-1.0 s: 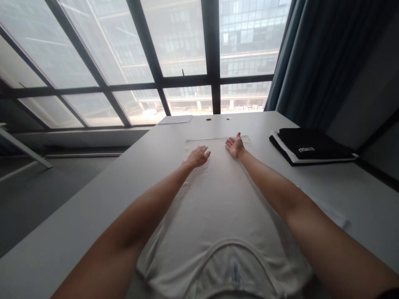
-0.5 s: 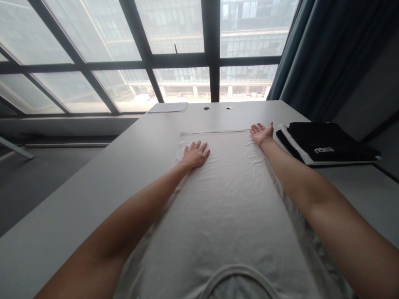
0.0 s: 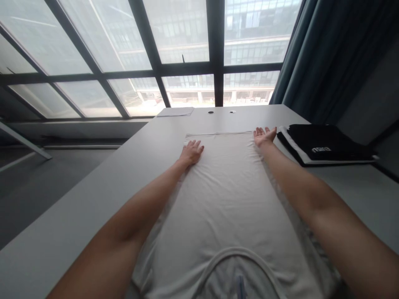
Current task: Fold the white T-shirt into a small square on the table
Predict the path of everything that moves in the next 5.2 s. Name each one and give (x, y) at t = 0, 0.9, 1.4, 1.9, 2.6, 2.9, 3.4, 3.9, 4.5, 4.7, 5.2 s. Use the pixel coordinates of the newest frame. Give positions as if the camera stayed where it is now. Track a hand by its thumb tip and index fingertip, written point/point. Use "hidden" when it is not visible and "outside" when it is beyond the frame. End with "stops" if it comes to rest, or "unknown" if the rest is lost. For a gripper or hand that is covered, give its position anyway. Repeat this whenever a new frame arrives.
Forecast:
left hand: (203, 147)/(200, 141) (204, 180)/(200, 167) (213, 220)/(213, 196) (217, 228)/(217, 204) (225, 243)/(231, 218) (234, 256)/(238, 226) (236, 258)/(242, 232) (236, 246)/(241, 222) (237, 248)/(242, 226) (236, 251)/(243, 229) (237, 257)/(244, 230)
right hand: (275, 127)/(265, 124) (250, 159)/(246, 151) (256, 194)/(253, 179) (275, 149)/(265, 148) (259, 225)/(248, 206) (253, 244)/(240, 219) (259, 240)/(249, 214) (262, 234)/(252, 207) (258, 244)/(246, 217) (259, 242)/(247, 214) (286, 205)/(278, 190)

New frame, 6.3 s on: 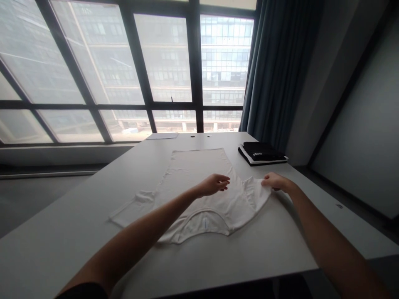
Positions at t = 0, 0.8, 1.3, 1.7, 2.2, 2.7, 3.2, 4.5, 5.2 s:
left hand: (230, 184)/(231, 181) (238, 182)/(235, 170) (234, 188)/(236, 183) (231, 191)/(235, 181) (271, 235)/(272, 210) (260, 210)/(257, 195) (267, 225)/(264, 203) (239, 191)/(238, 180) (236, 189)/(233, 178)
right hand: (261, 185)/(265, 185) (244, 174)/(241, 175) (243, 179)/(239, 179) (241, 180)/(240, 181) (241, 179)/(240, 180) (241, 179)/(242, 180) (238, 181)/(238, 177) (238, 184)/(234, 177) (237, 186)/(234, 176)

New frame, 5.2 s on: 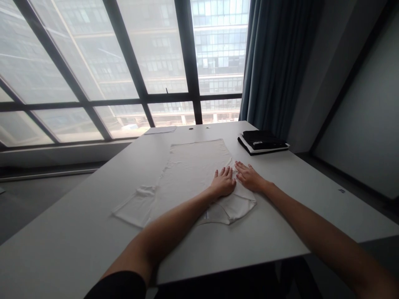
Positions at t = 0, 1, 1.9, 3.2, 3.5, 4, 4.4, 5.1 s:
white T-shirt: (199, 176) (199, 176) (193, 183) (200, 182) stops
left hand: (236, 179)/(233, 168) (190, 168)/(188, 160) (125, 210)/(119, 212) (165, 187)/(166, 184) (155, 186)/(161, 182) (170, 231)/(174, 201) (162, 185)/(168, 178) (182, 188)/(178, 179)
right hand: (237, 176)/(233, 166) (229, 178)/(221, 169) unknown

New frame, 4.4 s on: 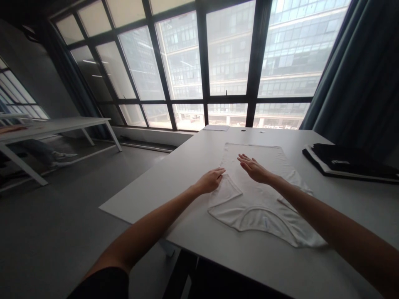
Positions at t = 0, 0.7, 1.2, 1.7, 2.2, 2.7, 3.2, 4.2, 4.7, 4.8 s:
white T-shirt: (259, 184) (259, 184) (259, 184) (259, 184) (259, 184) (259, 184) (259, 184) (263, 180) (262, 176) (261, 174)
left hand: (224, 175)/(227, 171) (238, 184)/(233, 174) (238, 184)/(233, 173) (239, 186)/(233, 174) (236, 185)/(230, 174) (238, 189)/(234, 176) (240, 190)/(240, 177) (220, 213)/(224, 216) (227, 183)/(224, 187) (228, 174)/(225, 178)
right hand: (240, 163)/(235, 157) (287, 189)/(286, 180) (291, 190)/(290, 180) (289, 190)/(290, 178) (287, 193)/(288, 183) (289, 192)/(290, 182) (287, 193)/(283, 181) (321, 243)/(316, 241) (315, 200)/(311, 204) (306, 187)/(304, 192)

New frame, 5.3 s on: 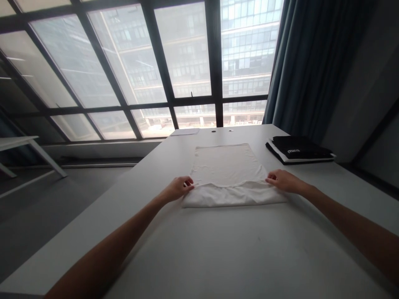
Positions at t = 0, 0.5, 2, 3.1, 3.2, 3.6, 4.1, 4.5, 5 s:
white T-shirt: (228, 177) (229, 177) (227, 168) (225, 168) (225, 168) (225, 168) (226, 167) stops
left hand: (195, 187)/(193, 187) (196, 184)/(194, 183) (225, 174)/(223, 167) (202, 166)/(200, 166) (200, 165)/(198, 165) (198, 167)/(196, 169) (197, 160)/(196, 161) (212, 165)/(213, 160) (221, 173)/(219, 167)
right hand: (265, 181)/(268, 184) (267, 178)/(268, 180) (231, 174)/(233, 167) (247, 162)/(247, 163) (248, 161)/(248, 162) (251, 163)/(252, 164) (251, 155)/(251, 155) (241, 161)/(241, 160) (240, 169)/(241, 164)

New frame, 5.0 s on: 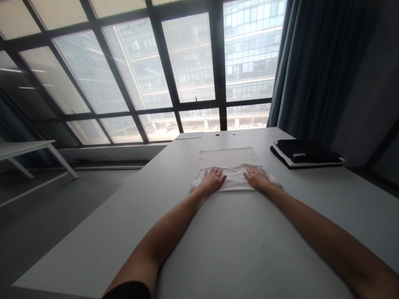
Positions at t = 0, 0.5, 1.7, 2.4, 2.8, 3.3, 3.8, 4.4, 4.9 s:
white T-shirt: (232, 170) (232, 170) (229, 171) (229, 198) stops
left hand: (225, 177)/(223, 170) (218, 176)/(215, 170) (210, 181)/(211, 175) (205, 209)/(208, 195) (200, 192)/(202, 186) (196, 195)/(194, 196) (196, 193)/(195, 193) (208, 207)/(212, 196) (207, 215)/(212, 199)
right hand: (244, 173)/(245, 168) (257, 169)/(260, 165) (249, 173)/(247, 168) (255, 201)/(248, 188) (265, 190)/(259, 184) (268, 190)/(268, 191) (269, 189)/(268, 190) (259, 206)/(252, 196) (260, 207)/(252, 195)

